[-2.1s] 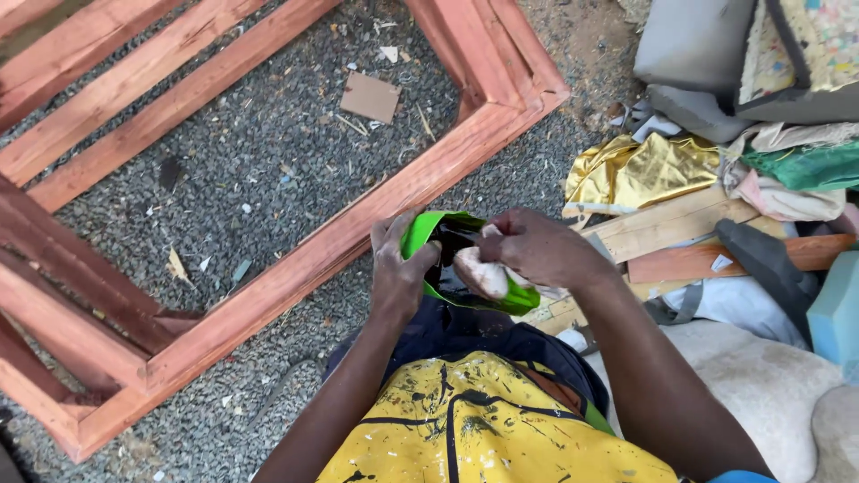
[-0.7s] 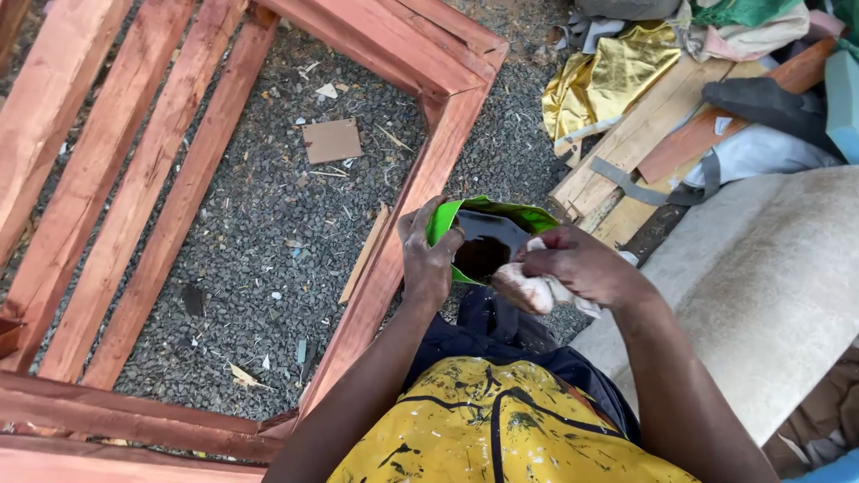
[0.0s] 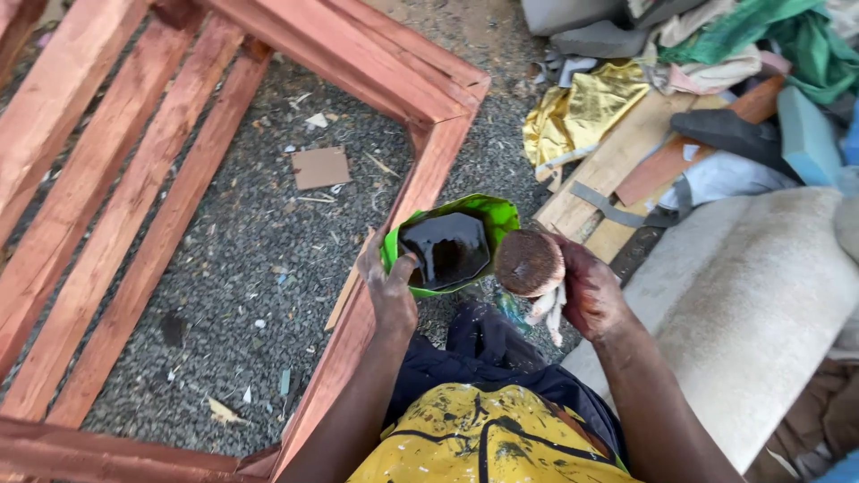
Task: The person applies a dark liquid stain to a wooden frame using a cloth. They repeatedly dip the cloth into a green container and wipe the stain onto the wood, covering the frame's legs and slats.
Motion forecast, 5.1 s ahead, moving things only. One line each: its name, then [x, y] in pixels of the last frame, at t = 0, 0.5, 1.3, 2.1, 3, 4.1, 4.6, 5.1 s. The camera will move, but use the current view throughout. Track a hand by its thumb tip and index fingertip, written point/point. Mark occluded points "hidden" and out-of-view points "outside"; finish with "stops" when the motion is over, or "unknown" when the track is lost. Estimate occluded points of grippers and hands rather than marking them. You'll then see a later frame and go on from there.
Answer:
green plastic container: [450, 246] [481, 257] [538, 259] [579, 231] [583, 247] [613, 245] [586, 267] [522, 296]
stained white cloth pad: [533, 270] [558, 287] [594, 290] [644, 248] [650, 251] [689, 184] [661, 200] [582, 243]
left hand: [414, 255]/[387, 224] [445, 258]/[423, 228] [509, 273]/[490, 232] [560, 259]/[533, 228] [559, 275]/[536, 249] [560, 269]/[557, 243] [552, 295]/[524, 273] [501, 325]/[477, 302]
right hand: [547, 251]/[533, 231] [570, 261]/[556, 244] [611, 263]/[595, 259] [658, 217]/[629, 214] [659, 215]/[629, 217] [710, 176]/[673, 173] [683, 193]/[657, 207] [593, 229]/[570, 236]

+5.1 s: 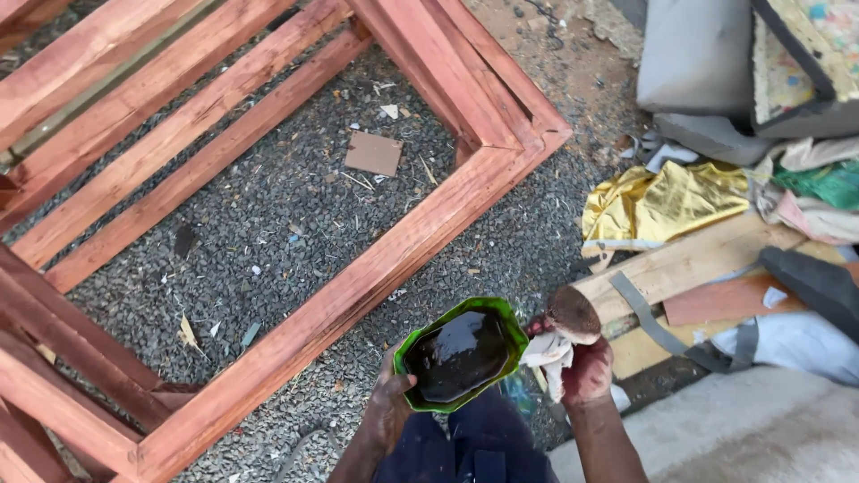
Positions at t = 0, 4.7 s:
green plastic container: [460, 354] [387, 325]
stained white cloth pad: [565, 329] [417, 263]
left hand: [413, 374]/[414, 337] [377, 353]/[362, 340]
right hand: [584, 320]/[554, 315] [420, 269]/[415, 258]

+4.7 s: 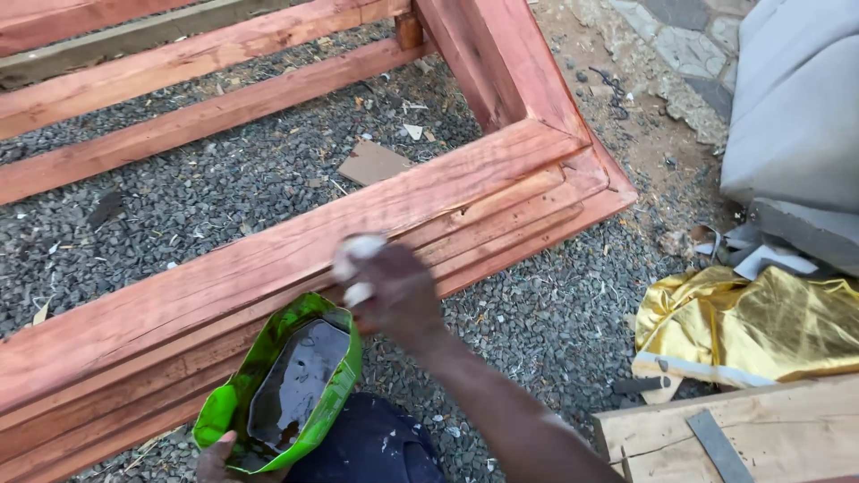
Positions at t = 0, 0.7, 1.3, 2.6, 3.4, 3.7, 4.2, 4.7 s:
green plastic container: [282, 385] [224, 430] [256, 421] [277, 457] [285, 451] [292, 439] [311, 420] [321, 421]
stained white cloth pad: [358, 260] [319, 292] [299, 336] [319, 457] [354, 453] [351, 460] [388, 403] [376, 415]
left hand: [233, 434]/[223, 401] outside/[155, 456] [187, 469]/[194, 429] [213, 469]/[221, 428] [231, 450]/[247, 415] [239, 443]/[253, 413] [246, 436]/[258, 411] [262, 428]/[275, 409]
right hand: [361, 276]/[356, 246] [324, 291]/[344, 283] [297, 346]/[290, 320] [319, 443]/[311, 453] [327, 458]/[344, 446] [323, 461]/[345, 447] [368, 380]/[373, 370] [366, 395]/[371, 397]

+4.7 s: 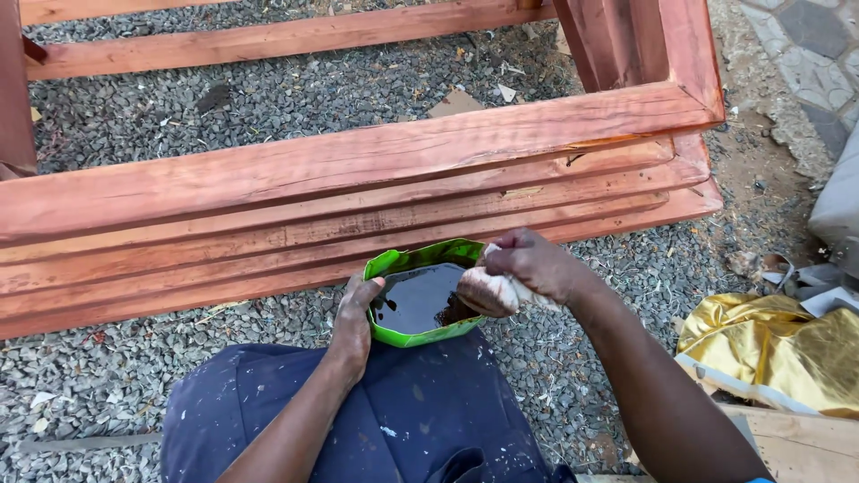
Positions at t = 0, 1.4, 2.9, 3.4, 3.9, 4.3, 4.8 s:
green plastic container: [424, 294] [432, 273] hidden hidden [370, 276] [372, 270] [374, 286]
stained white cloth pad: [493, 288] [560, 244] [565, 189] [670, 176] [557, 195] [479, 207] [676, 180]
left hand: [379, 282]/[384, 275] [384, 278]/[385, 254] unknown
right hand: [490, 269]/[490, 274] [572, 242]/[549, 228] [561, 191]/[579, 190] [676, 168]/[685, 170] [546, 198]/[563, 184] [475, 226]/[488, 198] [686, 175]/[684, 171]

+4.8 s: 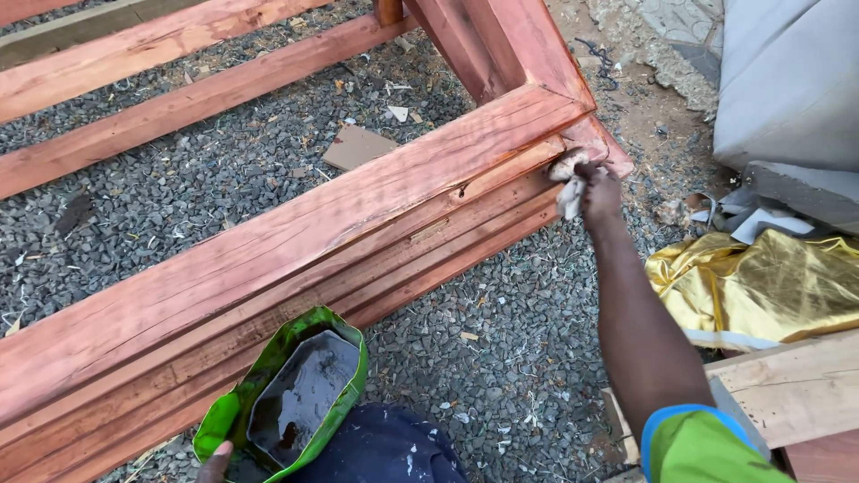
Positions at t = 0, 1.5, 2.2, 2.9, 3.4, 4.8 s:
green plastic container: [287, 397] [298, 389] [302, 388] [293, 393] [284, 401] [220, 471]
stained white cloth pad: [569, 174] [400, 253] [446, 213] [549, 181] [532, 174] [299, 348]
left hand: [223, 436]/[227, 411] [239, 435]/[226, 417] [241, 431]/[226, 417] [238, 436]/[226, 414] [230, 447]/[221, 414] outside
right hand: [576, 167]/[573, 164] [399, 265]/[395, 243] [444, 218]/[456, 211] [559, 179]/[541, 176] [531, 187]/[524, 169] [304, 364]/[280, 338]

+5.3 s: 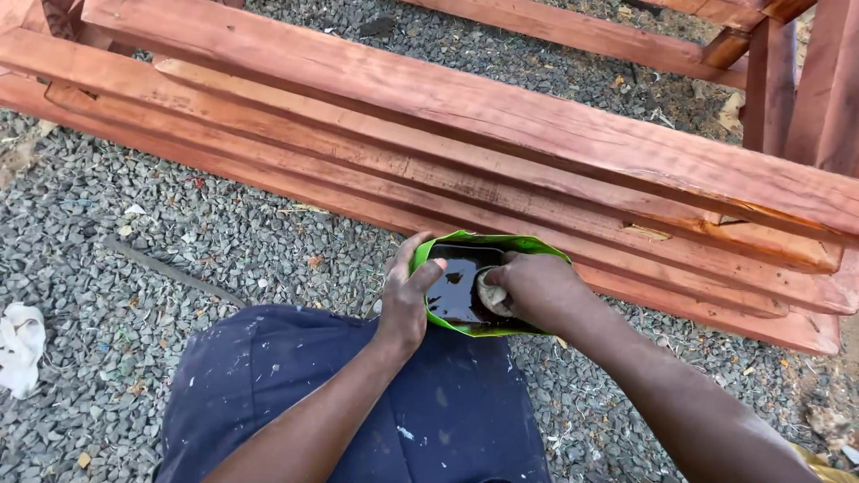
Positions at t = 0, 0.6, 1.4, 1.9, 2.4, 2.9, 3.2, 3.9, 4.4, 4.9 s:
green plastic container: [483, 283] [490, 290] [486, 288] [491, 287] [485, 286] [463, 265] [449, 257] [401, 244] [345, 213] [316, 213]
stained white cloth pad: [494, 291] [534, 297] [529, 301] [536, 296] [575, 305] [586, 298] [576, 271] [523, 216] [571, 232] [599, 238]
left hand: [445, 260]/[429, 229] [457, 270]/[434, 245] [456, 264]/[433, 246] [453, 262]/[430, 245] [444, 257]/[425, 246] [413, 243]/[396, 237] [405, 246]/[385, 238] [343, 239]/[344, 222] [282, 209]/[289, 198] [260, 213]/[265, 204]
right hand: [506, 305]/[493, 290] [543, 281]/[516, 279] [511, 285]/[515, 294] [518, 278]/[526, 288] [567, 259]/[568, 283] [604, 289]/[589, 280] [585, 278]/[580, 255] [529, 213]/[535, 212] [571, 219]/[581, 226] [612, 232]/[614, 235]

